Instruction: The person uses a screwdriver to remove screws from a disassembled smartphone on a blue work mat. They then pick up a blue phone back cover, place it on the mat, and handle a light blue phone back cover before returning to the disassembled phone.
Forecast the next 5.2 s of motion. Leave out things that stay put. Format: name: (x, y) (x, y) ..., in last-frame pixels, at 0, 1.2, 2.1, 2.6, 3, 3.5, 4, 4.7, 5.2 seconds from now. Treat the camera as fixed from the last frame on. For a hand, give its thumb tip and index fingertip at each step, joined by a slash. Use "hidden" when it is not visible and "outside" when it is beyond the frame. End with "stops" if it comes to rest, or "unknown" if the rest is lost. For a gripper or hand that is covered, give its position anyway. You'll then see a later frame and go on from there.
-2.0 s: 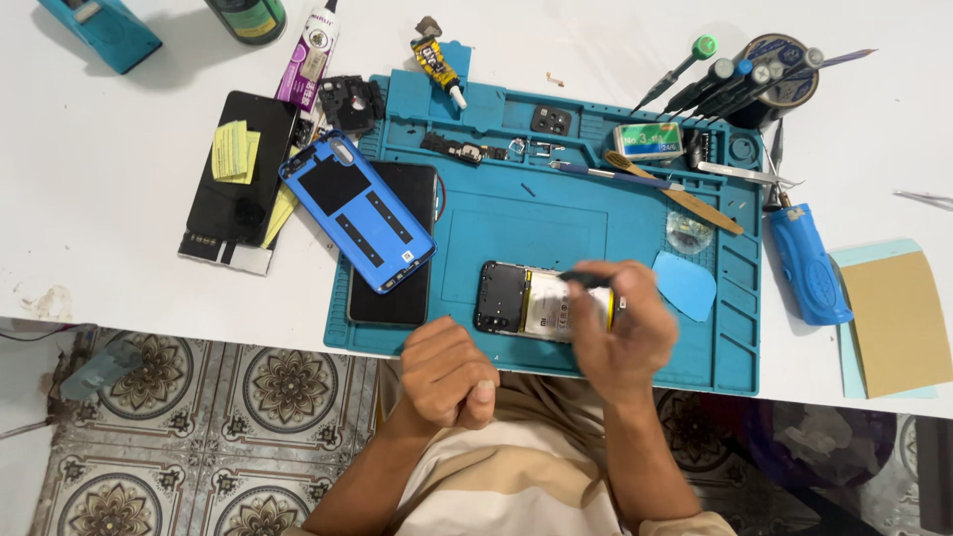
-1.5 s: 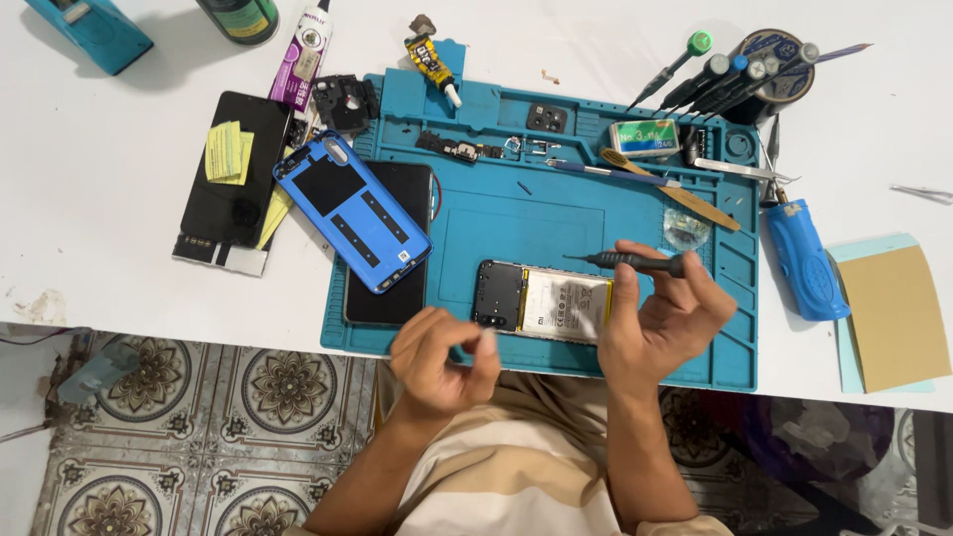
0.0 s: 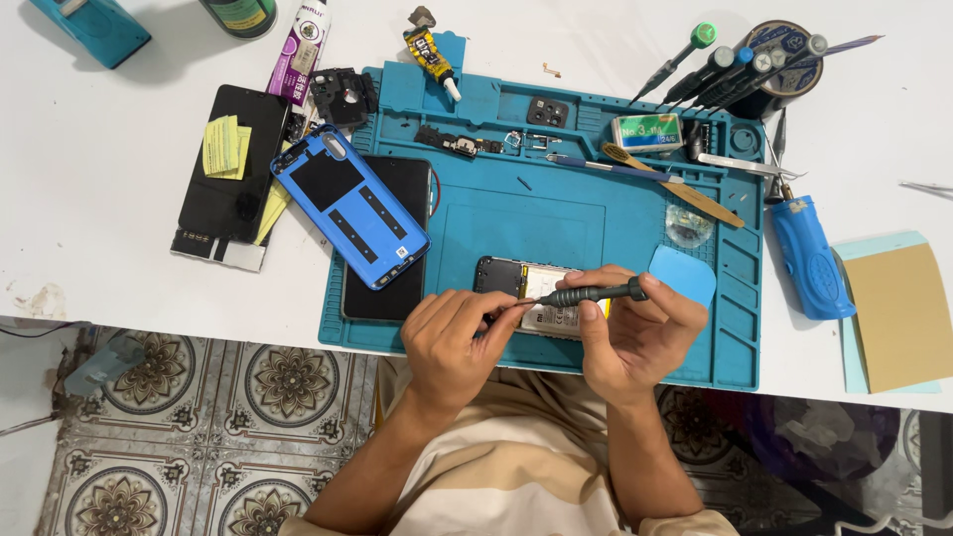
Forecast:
dark precision screwdriver: (588, 293) (590, 295) (534, 290) (528, 290) (527, 289) (602, 251) (599, 250) (599, 275) (591, 283)
left hand: (524, 303)/(505, 305) (532, 302)/(515, 300) (474, 353)/(485, 325) (477, 353)/(488, 329) (477, 353)/(488, 332) (535, 300)/(502, 253) (545, 293)/(519, 247) (532, 287)/(526, 277) (533, 293)/(528, 282)
right hand: (585, 300)/(644, 279) (581, 303)/(638, 286) (527, 299)/(548, 278) (519, 315)/(537, 278) (524, 304)/(538, 278) (585, 265)/(631, 254) (591, 265)/(638, 245) (597, 285)/(659, 262) (586, 291)/(643, 269)

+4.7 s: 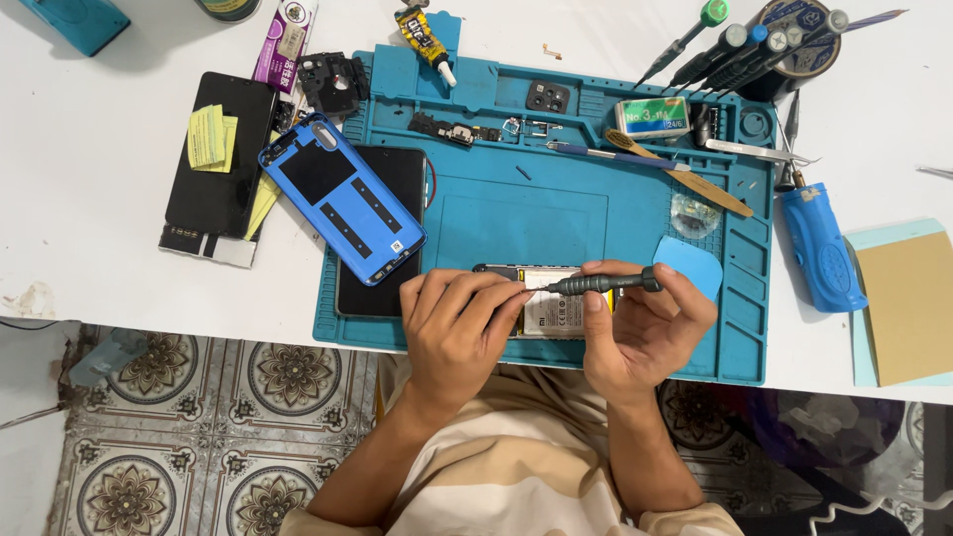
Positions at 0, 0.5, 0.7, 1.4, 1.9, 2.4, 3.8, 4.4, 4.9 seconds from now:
dark precision screwdriver: (596, 283) (586, 291) (598, 293) (695, 277) (701, 287) (667, 276) (649, 272) (647, 282) (660, 284)
left hand: (525, 294)/(518, 285) (526, 300)/(520, 290) (542, 317)/(522, 288) (570, 362)/(538, 277) (583, 357)/(549, 285) (576, 343)/(541, 268) (522, 339)/(513, 290) (510, 359)/(506, 309) (519, 368)/(515, 323)
right hand: (593, 292)/(660, 271) (582, 299)/(642, 278) (596, 302)/(658, 284) (691, 285)/(763, 281) (701, 295)/(773, 287) (664, 286)/(713, 264) (632, 292)/(682, 255) (640, 307)/(689, 267) (651, 299)/(707, 270)

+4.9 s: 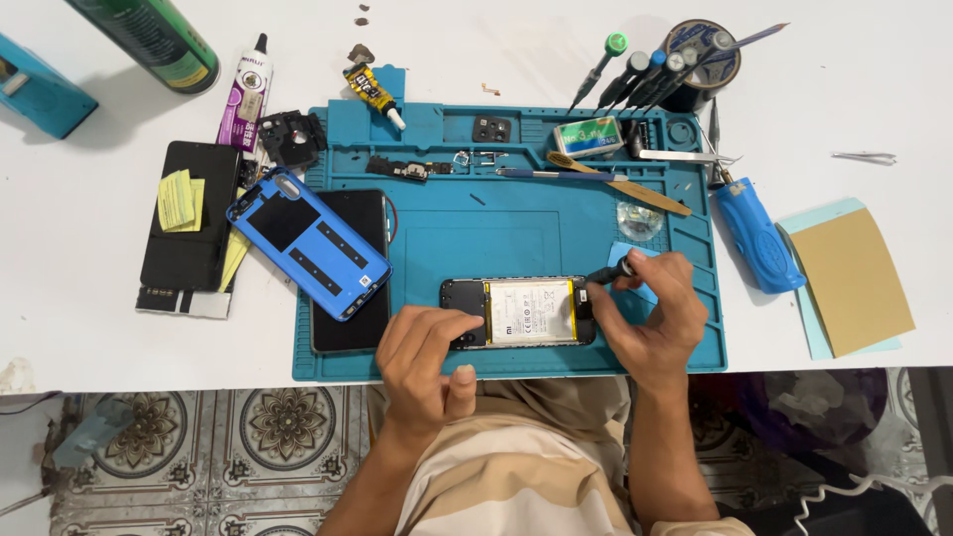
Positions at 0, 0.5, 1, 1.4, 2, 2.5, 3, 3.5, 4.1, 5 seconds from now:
dark precision screwdriver: (606, 274) (606, 276) (608, 273) (673, 246) (597, 247) stops
disassembled phone with white battery: (518, 311) (518, 311) (518, 311) (518, 311) (516, 305) (509, 281) (637, 239) (627, 276) (518, 263) (502, 272)
royal blue phone back cover: (308, 244) (308, 244) (307, 240) (371, 258) (389, 280) (356, 308) (415, 288) (486, 286) (487, 288) (499, 293)
left hand: (473, 357)/(472, 321) (324, 261)/(287, 254) (305, 260)/(236, 235) (351, 278)/(341, 245) (316, 300)/(365, 229) (268, 355)/(303, 261) (328, 339)/(374, 245) (455, 319)/(463, 242) (471, 309)/(468, 244) (516, 320)/(479, 253)
right hand: (596, 287)/(631, 253) (613, 286)/(641, 258) (611, 288)/(651, 256) (663, 257)/(688, 224) (523, 350)/(521, 289) (528, 304)/(531, 275) (653, 269)/(618, 283) (624, 357)/(571, 274) (542, 300)/(539, 287) (547, 313)/(558, 284)

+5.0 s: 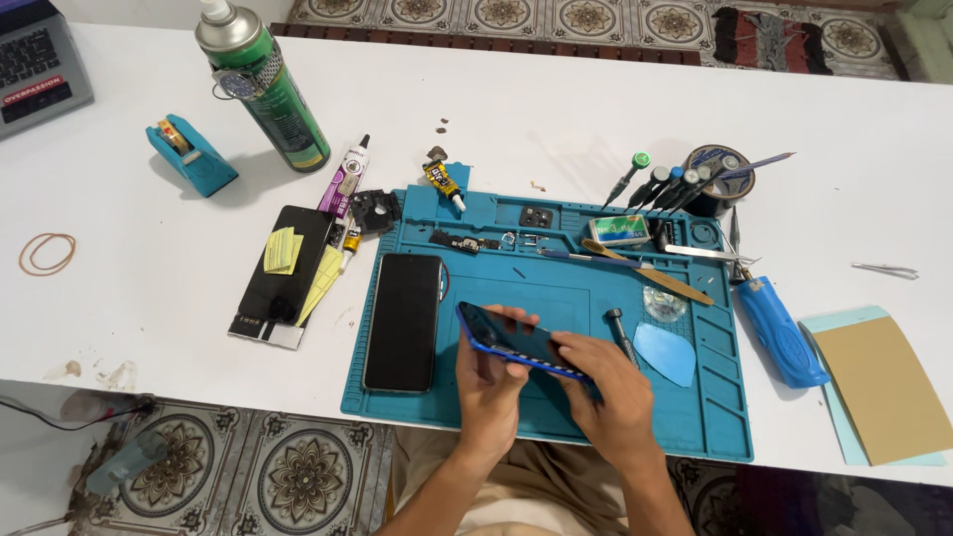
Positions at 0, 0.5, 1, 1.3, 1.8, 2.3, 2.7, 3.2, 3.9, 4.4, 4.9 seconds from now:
disassembled phone with white battery: (524, 337) (551, 306) (584, 338) (584, 340) (572, 367) (581, 413) (586, 428) (601, 404) (575, 364) (551, 408) (525, 377)
royal blue phone back cover: (517, 351) (545, 325) (584, 345) (584, 343) (572, 368) (582, 413) (586, 415) (603, 376) (577, 345) (551, 410) (525, 379)
left hand: (524, 367)/(501, 311) (529, 348)/(532, 337) (501, 345)/(530, 319) (502, 327)/(525, 353) (483, 349)/(498, 304) (539, 415)/(511, 354) (510, 394)/(527, 386) (509, 396)/(521, 365) (502, 380)/(520, 357) (462, 388)/(512, 333) (477, 364)/(512, 361)
right hand: (554, 368)/(563, 341) (597, 361)/(607, 335) (663, 348)/(648, 335) (663, 336)/(653, 324) (601, 413)/(610, 377) (628, 422)/(622, 401) (629, 415)/(623, 402) (646, 388)/(662, 363) (631, 398)/(622, 368) (592, 422)/(597, 399) (562, 419)/(555, 363)

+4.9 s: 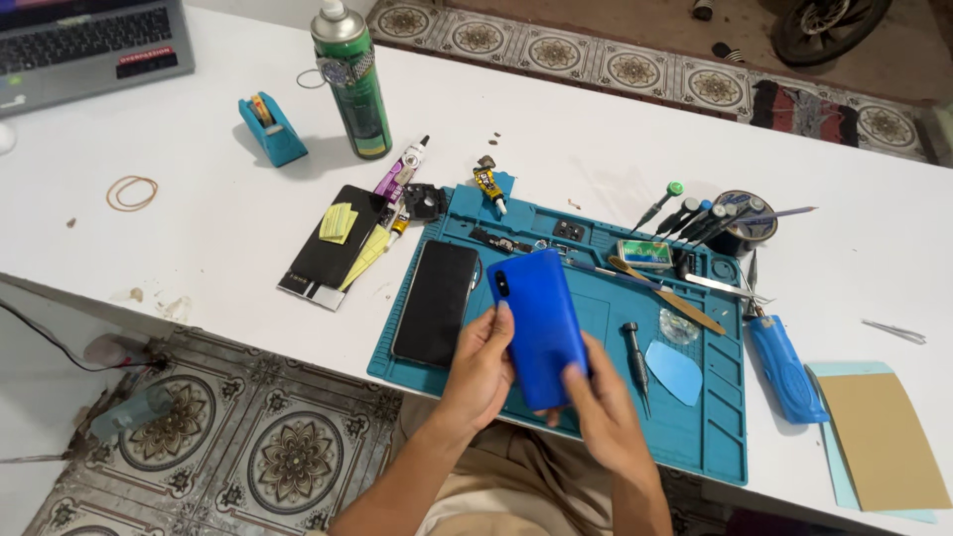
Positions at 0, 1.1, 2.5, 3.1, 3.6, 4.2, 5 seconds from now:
disassembled phone with white battery: (541, 328) (506, 320) (426, 311) stops
royal blue phone back cover: (541, 328) (506, 320) (426, 311) stops
smartphone with black screen: (435, 304) (414, 302) (518, 354) (544, 374) (503, 349) (496, 337) (502, 351)
blue-grey protective phone case: hidden (444, 310) (565, 356) (584, 363) (539, 347) (542, 334) (547, 344)
left hand: (502, 311)/(531, 316) (472, 329)/(417, 278) (600, 381)/(564, 345) (618, 397)/(568, 350) (566, 374)/(497, 304) (568, 352)/(524, 308) (546, 348)/(538, 322)
right hand: (565, 370)/(566, 327) (547, 359)/(540, 332) (590, 405)/(602, 380) (582, 410)/(589, 371) (577, 433)/(571, 387) (581, 399)/(579, 350) (589, 399)/(600, 366)

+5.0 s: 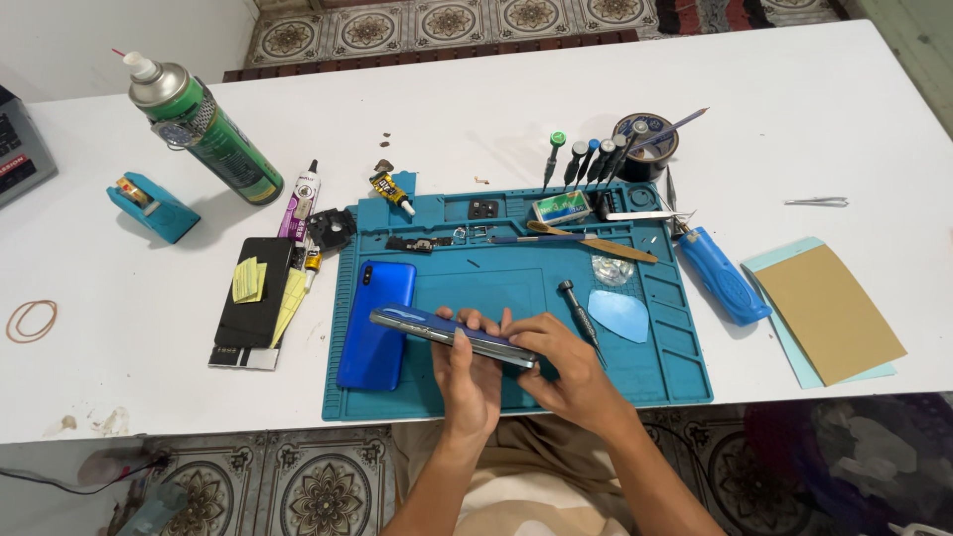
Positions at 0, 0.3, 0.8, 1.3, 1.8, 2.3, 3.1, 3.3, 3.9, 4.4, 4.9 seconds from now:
smartphone with black screen: (454, 341) (460, 339) (474, 325) (478, 316) (474, 338) (442, 336) (442, 331) (443, 327) (444, 329) (231, 409) (182, 414)
blue-grey protective phone case: (454, 333) (461, 334) (476, 324) (478, 315) (507, 295) (626, 238) (608, 243) stops
light blue phone back cover: hidden hidden hidden hidden (481, 336) (448, 335) (447, 328) (448, 320) (446, 323) (397, 333) (322, 348)
left hand: (463, 335)/(454, 309) (453, 332)/(464, 308) (461, 315)/(479, 293) (524, 351)/(462, 280) (499, 372)/(485, 292) (442, 364)/(477, 300) (444, 329)/(443, 285) (434, 333)/(440, 289) (424, 351)/(430, 311) (183, 464)/(224, 356) (126, 475)/(174, 365)
right hand: (522, 370)/(514, 336) (525, 369)/(515, 339) (529, 372)/(516, 336) (531, 361)/(531, 326) (564, 314)/(566, 296) (642, 288)/(649, 280) (520, 324)/(527, 293) (466, 382)/(476, 310) (456, 388)/(477, 308) (421, 354)/(432, 307) (340, 418)/(348, 339)

